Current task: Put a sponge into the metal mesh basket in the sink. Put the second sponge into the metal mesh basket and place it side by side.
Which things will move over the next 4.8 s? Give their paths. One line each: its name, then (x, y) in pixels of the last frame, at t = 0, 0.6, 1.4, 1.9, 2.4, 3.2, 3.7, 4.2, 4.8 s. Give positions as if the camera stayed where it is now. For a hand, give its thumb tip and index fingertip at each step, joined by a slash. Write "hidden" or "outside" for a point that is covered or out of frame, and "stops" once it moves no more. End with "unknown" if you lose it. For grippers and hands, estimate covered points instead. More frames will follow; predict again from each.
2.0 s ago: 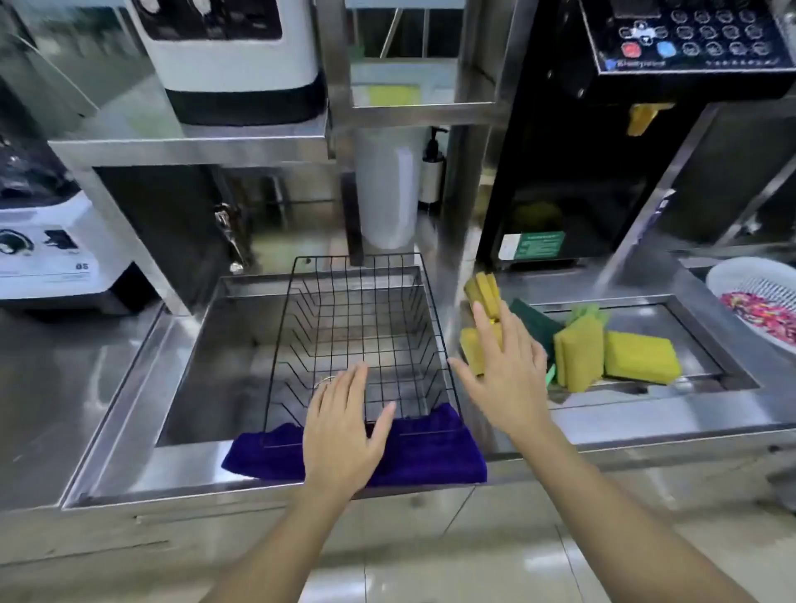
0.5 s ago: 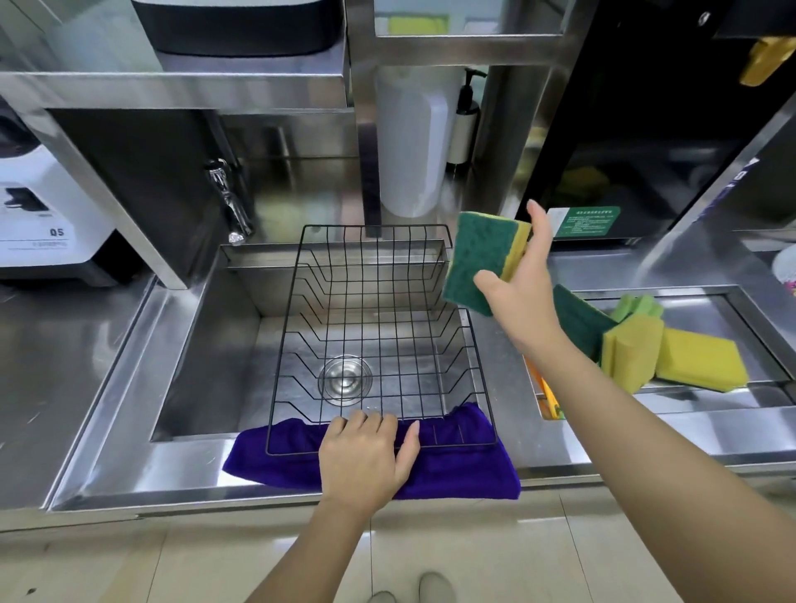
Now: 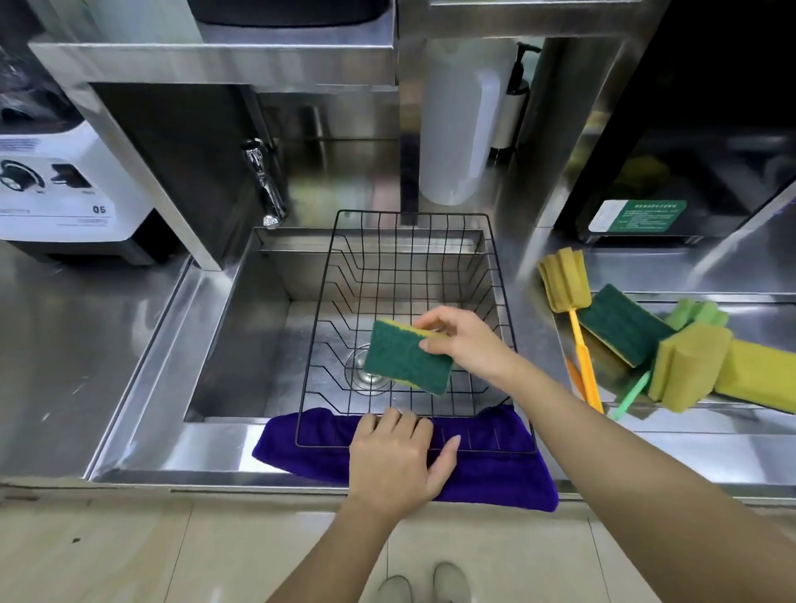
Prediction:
yellow and green sponge: (409, 356) (381, 395) stops
yellow and green sponge: (624, 326) (624, 326) (624, 326) (614, 319) (625, 252) (452, 382) (455, 391) (449, 398) (448, 398)
left hand: (448, 425)/(415, 436) (448, 425)/(418, 420) (443, 425)/(419, 418) (446, 421)/(413, 427) (444, 419)/(413, 429) (442, 420)/(415, 422) (442, 418)/(408, 428) (443, 420)/(420, 398) (444, 417)/(401, 418)
right hand: (421, 343)/(410, 331) (380, 378)/(385, 375) (530, 288)/(525, 277) (609, 341)/(637, 289) (588, 265)/(658, 241) (461, 405)/(431, 344) (466, 389)/(437, 366) (453, 396)/(426, 370) (456, 404)/(420, 378)

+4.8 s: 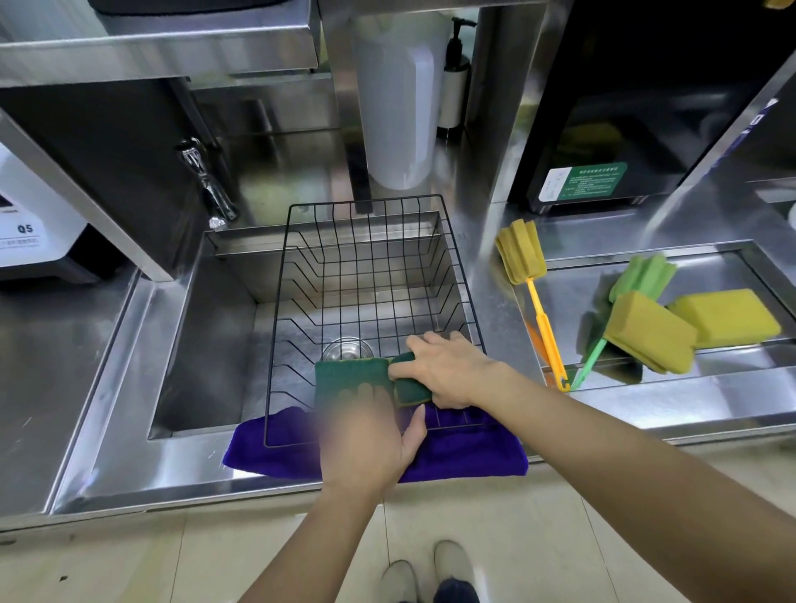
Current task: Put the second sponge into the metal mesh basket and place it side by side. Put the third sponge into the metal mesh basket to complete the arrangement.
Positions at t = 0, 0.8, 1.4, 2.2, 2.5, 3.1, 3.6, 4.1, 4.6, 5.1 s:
yellow and green sponge: (650, 332) (650, 332) (650, 332) (644, 328) (639, 328) (451, 256) (338, 319) (339, 330) stops
left hand: (414, 398)/(373, 406) (413, 399)/(383, 397) (413, 405)/(384, 400) (408, 398)/(381, 391) (415, 396)/(386, 390) stops
right hand: (426, 384)/(389, 364) (436, 384)/(377, 326) (435, 392)/(378, 343) (629, 364)/(643, 294) (630, 348)/(659, 311) (440, 269)/(473, 210) (347, 345)/(359, 293) (349, 329)/(357, 308) (350, 326)/(356, 303) (408, 304)/(413, 268)

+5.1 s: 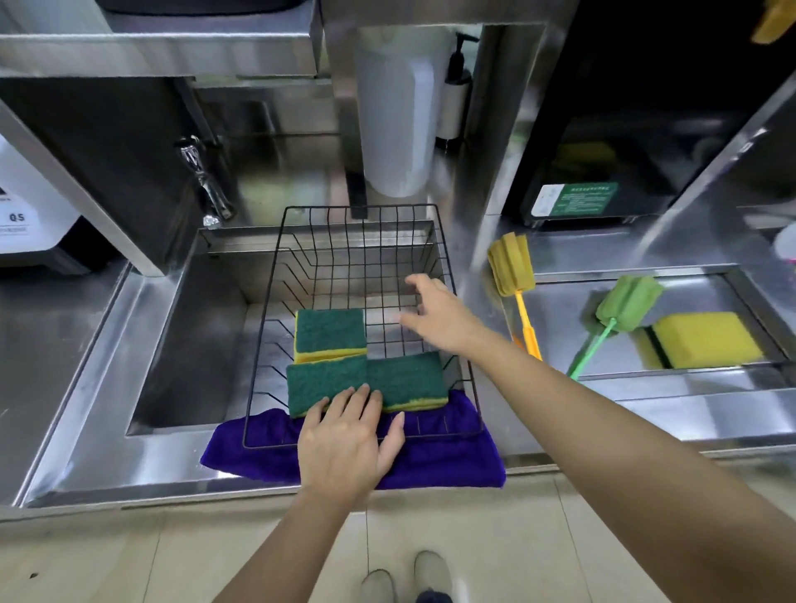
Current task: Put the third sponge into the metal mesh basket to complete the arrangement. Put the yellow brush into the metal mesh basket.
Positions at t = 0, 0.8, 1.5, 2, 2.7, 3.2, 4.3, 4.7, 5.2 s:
yellow and dark green sponge: (705, 339) (705, 339) (638, 255) (423, 289) (396, 333) stops
yellow sponge brush: (520, 301) (520, 301) (520, 301) (520, 301) (520, 301) (520, 301) (521, 304) (526, 278) (448, 254)
left hand: (394, 408)/(371, 400) (485, 425)/(451, 419) (487, 424)/(451, 421) (404, 404)/(370, 402) (396, 401)/(371, 411) (396, 400)/(370, 413) (458, 411)/(421, 420) (461, 409)/(423, 418) (417, 399)/(386, 417)
right hand: (396, 311)/(403, 276) (622, 332)/(650, 296) (624, 274)/(691, 215) (429, 326)/(444, 255) (414, 349)/(411, 310) (403, 357)/(400, 319) (522, 328)/(543, 328) (522, 311)/(532, 320) (450, 273)/(459, 283)

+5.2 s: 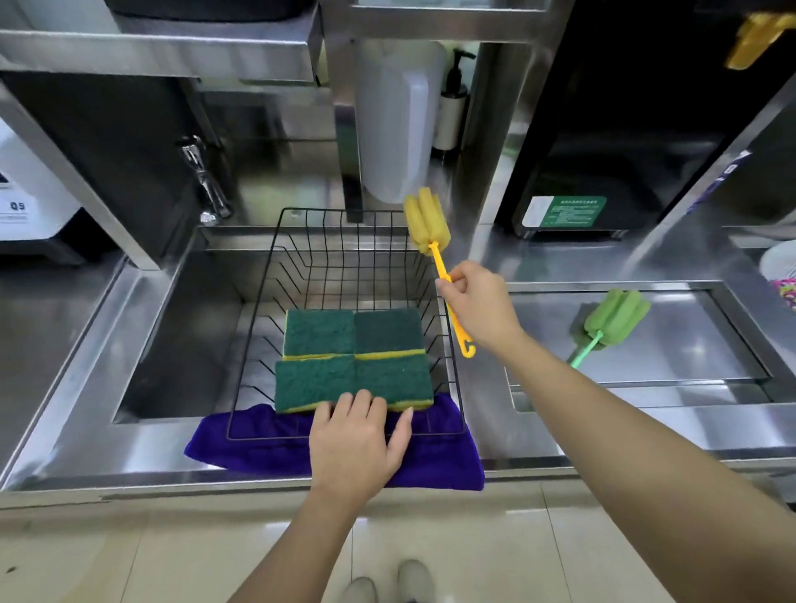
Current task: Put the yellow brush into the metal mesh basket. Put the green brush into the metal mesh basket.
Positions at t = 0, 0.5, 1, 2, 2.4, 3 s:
yellow sponge brush: (438, 259) (408, 295) stops
green sponge brush: (596, 339) (596, 339) (596, 339) (622, 346) (545, 290) (376, 281)
left hand: (401, 398)/(371, 416) (399, 399)/(372, 417) (400, 399)/(373, 417) (475, 423)/(440, 421) (463, 420)/(421, 410) (422, 425)/(380, 425)
right hand: (439, 276)/(448, 287) (416, 299)/(415, 284) (419, 287)/(421, 286) (590, 359)/(607, 343) (534, 289)/(544, 283) (377, 285)/(375, 283)

